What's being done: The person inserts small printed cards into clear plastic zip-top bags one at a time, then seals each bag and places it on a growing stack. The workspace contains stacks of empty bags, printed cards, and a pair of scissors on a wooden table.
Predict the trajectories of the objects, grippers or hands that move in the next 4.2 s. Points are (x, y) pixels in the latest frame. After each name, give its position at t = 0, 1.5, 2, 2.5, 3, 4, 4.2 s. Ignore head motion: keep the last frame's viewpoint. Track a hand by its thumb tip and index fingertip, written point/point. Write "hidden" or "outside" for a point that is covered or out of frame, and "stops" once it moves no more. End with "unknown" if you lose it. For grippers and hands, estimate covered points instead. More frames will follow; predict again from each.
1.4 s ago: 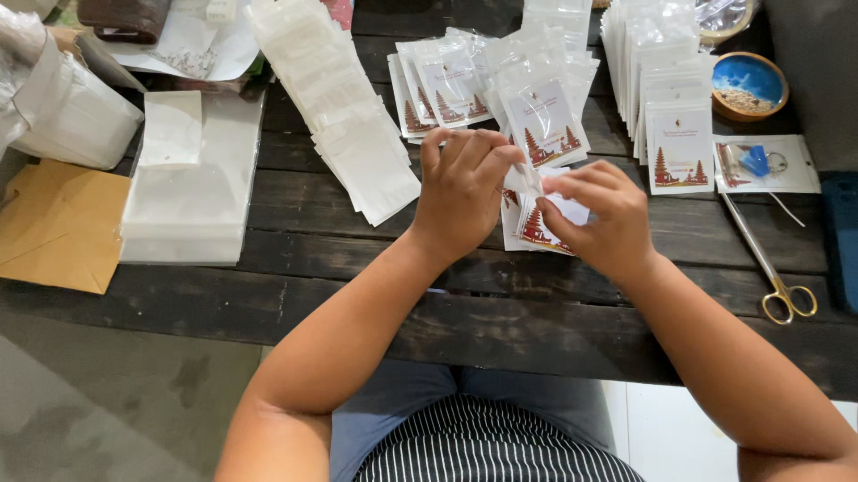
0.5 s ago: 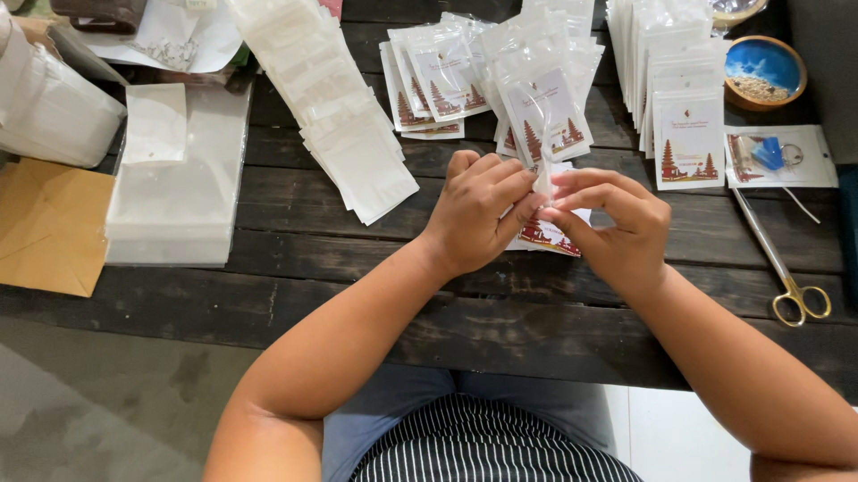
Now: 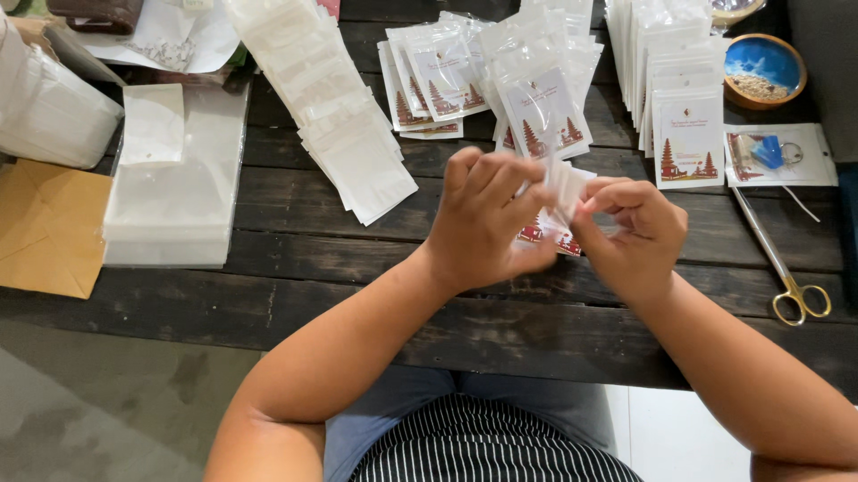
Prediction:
clear zip-top bag with white back: (556, 167) (492, 254) (508, 194) (505, 193) (489, 177) (501, 209) (499, 210)
printed card with red temple design: (555, 217) (555, 217) (555, 217) (555, 217) (556, 207) (572, 173) (561, 181)
left hand: (570, 230)/(545, 200) (551, 235)/(559, 244) (536, 211)/(520, 129) (569, 226)/(565, 155) (530, 198)/(503, 122) (547, 236)/(534, 162) (545, 231)/(535, 168)
right hand: (562, 200)/(585, 208) (537, 261)/(548, 266) (546, 234)/(533, 186) (555, 228)/(540, 182) (556, 215)/(582, 172) (591, 173)/(621, 150) (555, 219)/(577, 152)

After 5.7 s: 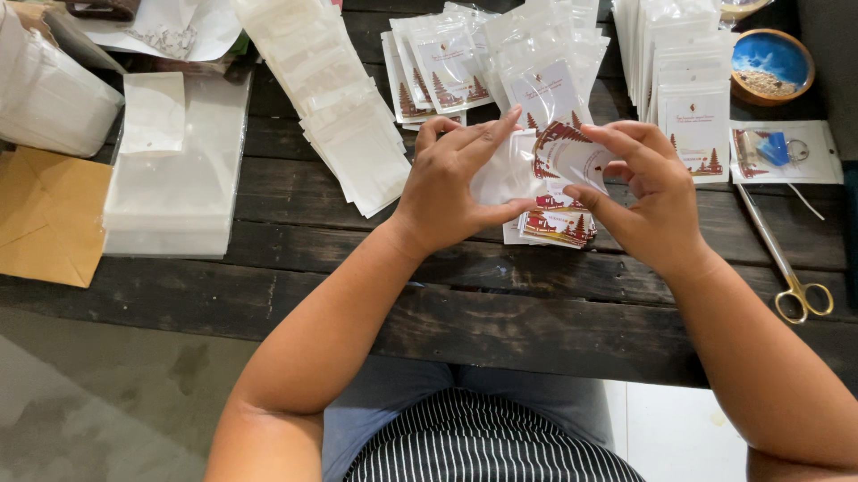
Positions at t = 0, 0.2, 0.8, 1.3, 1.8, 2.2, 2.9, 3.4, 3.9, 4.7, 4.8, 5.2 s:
clear zip-top bag with white back: (493, 171) (492, 171) (490, 177) (490, 175) (487, 168) (484, 166) (491, 177) (491, 178) (507, 187) (502, 163) (464, 120) (425, 74)
printed card with red temple design: (574, 158) (573, 158) (558, 165) (561, 163) (558, 153) (544, 152) (514, 173) (510, 177) (499, 187) (494, 169) (462, 138) (430, 85)
clear zip-top bag with white back: (366, 161) (366, 161) (366, 161) (366, 161) (366, 161) (366, 161) (366, 161) (366, 161) (366, 161) (366, 161) (366, 161) (353, 141)
left hand: (536, 203)/(517, 112) (535, 201)/(517, 110) (537, 205)/(528, 125) (543, 213)/(537, 133) (541, 199)/(529, 120) (535, 192)/(523, 117) (551, 209)/(540, 131) (552, 210)/(543, 132) (558, 219)/(557, 148) (493, 156)/(493, 121) (441, 121)/(432, 89) (408, 113)/(376, 72)
right hand: (572, 190)/(587, 131) (569, 190)/(585, 130) (560, 200)/(565, 151) (555, 196)/(593, 120) (599, 166)/(607, 135) (599, 171)/(594, 141) (574, 191)/(558, 165) (568, 195)/(554, 168) (560, 206)/(547, 185) (580, 171)/(587, 133) (585, 167)/(594, 135) (588, 165)/(591, 141)

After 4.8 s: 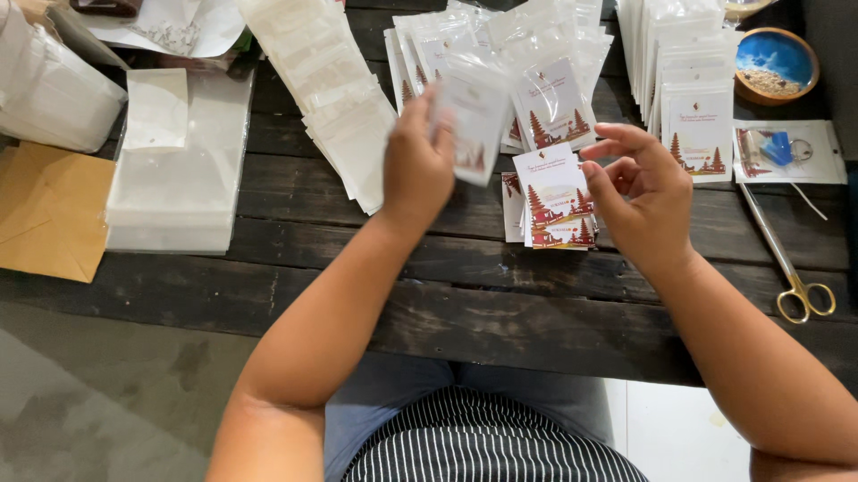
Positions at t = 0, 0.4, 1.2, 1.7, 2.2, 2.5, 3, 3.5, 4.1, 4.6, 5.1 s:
clear zip-top bag with white back: (468, 118) (429, 71) stops
printed card with red temple design: (465, 135) (434, 82) stops
clear zip-top bag with white back: (362, 157) (352, 137) (329, 94) (539, 178) (532, 156) (550, 146) (559, 157) (538, 170) (540, 194) (514, 172) (514, 181)
printed card with red temple design: (554, 186) (554, 186) (554, 186) (554, 186) (554, 186) (554, 186) (554, 186) (554, 186) (554, 186) (554, 186) (575, 169)
left hand: (444, 119)/(436, 87) (411, 110)/(380, 69) (300, 74)/(300, 89) (516, 166)/(540, 154) (559, 202)/(541, 194) (565, 207)/(543, 201) (560, 203)/(544, 202) (548, 206)/(533, 217) (585, 228)/(567, 156) (558, 196)/(520, 126) (557, 209)/(524, 141)
right hand: (588, 165)/(597, 133) (591, 164)/(594, 140) (590, 165)/(588, 150) (563, 190)/(565, 172) (568, 184)/(581, 187) (562, 197)/(571, 204) (558, 205)/(574, 205) (575, 197)/(592, 207) (573, 192)/(593, 191) (575, 176)/(587, 129) (575, 170)/(589, 154)

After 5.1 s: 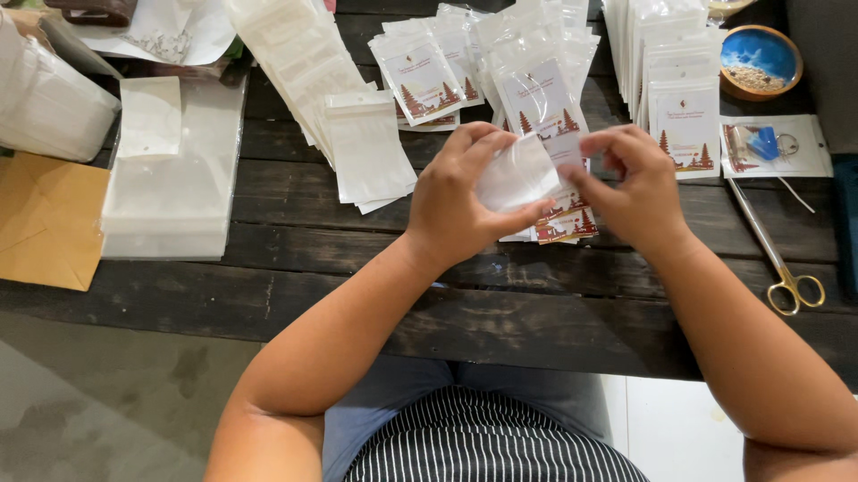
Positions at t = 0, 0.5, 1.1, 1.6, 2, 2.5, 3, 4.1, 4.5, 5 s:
clear zip-top bag with white back: (504, 181) (512, 188) (503, 185) (478, 149) (485, 160) (487, 163) (484, 168) (484, 158) (484, 155) (494, 163)
printed card with red temple design: (563, 167) (573, 153) (563, 176) (588, 127) (570, 139) (566, 147) (556, 164) (553, 141) (540, 141) (514, 162)
left hand: (547, 207)/(513, 141) (547, 213)/(536, 157) (539, 208)/(528, 155) (519, 175)/(489, 107) (531, 197)/(505, 115) (531, 204)/(511, 114) (528, 202)/(514, 125) (536, 190)/(512, 124) (533, 188)/(510, 122) (544, 199)/(525, 137)
right hand: (565, 169)/(579, 153) (582, 175)/(599, 146) (542, 207)/(557, 165) (587, 161)/(608, 122) (569, 182)/(594, 110) (561, 175)/(583, 123) (559, 183)/(562, 152) (590, 162)/(603, 127) (586, 170)/(591, 128) (567, 187)/(557, 152)

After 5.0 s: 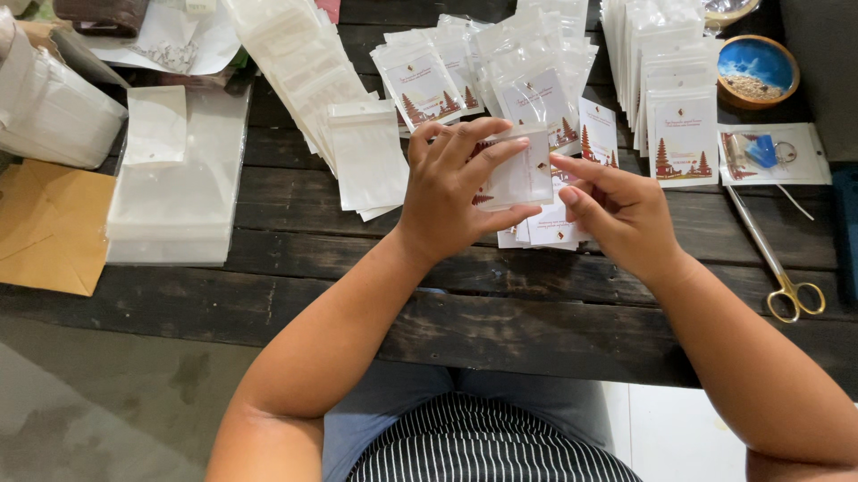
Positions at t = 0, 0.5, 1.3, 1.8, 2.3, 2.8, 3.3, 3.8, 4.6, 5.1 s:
clear zip-top bag with white back: (493, 171) (492, 169) (497, 173) (510, 182) (526, 161) (435, 97) stops
printed card with red temple design: (512, 170) (505, 169) (505, 172) (502, 182) (514, 166) (441, 107) stops
clear zip-top bag with white back: (367, 155) (367, 155) (367, 155) (367, 155) (367, 155) (367, 155) (366, 153) (477, 145) (524, 162) (549, 155)
left hand: (543, 206)/(524, 146) (537, 202)/(523, 140) (544, 205)/(534, 142) (556, 222)/(547, 158) (515, 179)/(502, 119) (434, 120)/(397, 84) (372, 149)/(323, 115) (460, 154)/(484, 132) (556, 208)/(529, 211) (546, 204)/(529, 212)
right hand: (565, 195)/(556, 160) (547, 212)/(547, 160) (551, 208)/(552, 158) (545, 223)/(541, 181) (572, 181)/(557, 161) (570, 182)/(572, 152) (575, 175)/(577, 151) (553, 194)/(557, 164) (554, 203)/(566, 210) (551, 209)/(561, 210)

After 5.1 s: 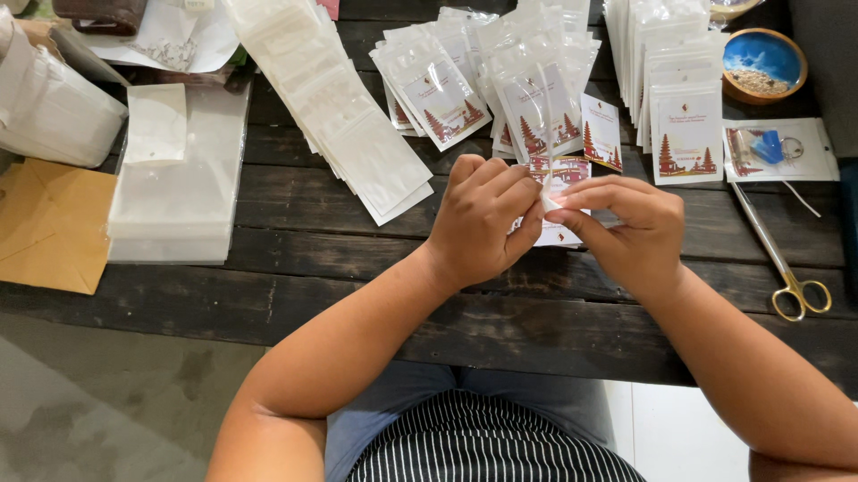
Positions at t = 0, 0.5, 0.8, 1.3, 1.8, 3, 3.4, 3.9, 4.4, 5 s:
clear zip-top bag with white back: (547, 154) (548, 170) (540, 168) (535, 195) (528, 210) (496, 175) (504, 185) (531, 227) (513, 193) (481, 162)
printed card with red temple design: (559, 205) (559, 205) (559, 205) hidden hidden (567, 200) (572, 149) (564, 175) (568, 191) (580, 138)
left hand: (546, 202)/(529, 210) (540, 213)/(521, 228) (565, 234)/(557, 182) (559, 224)/(558, 143) (555, 224)/(557, 162) (534, 189)/(503, 128) (542, 208)/(515, 134) (558, 268)/(557, 188) (545, 217)/(531, 156) (517, 187)/(495, 112)
right hand: (552, 208)/(562, 208) (562, 199)/(579, 212) (564, 205)/(590, 209) (567, 195)/(593, 198) (548, 221)/(550, 188) (582, 174)/(590, 161) (597, 162)/(605, 164) (576, 170)/(568, 163) (540, 208)/(562, 159) (578, 171)/(615, 114)

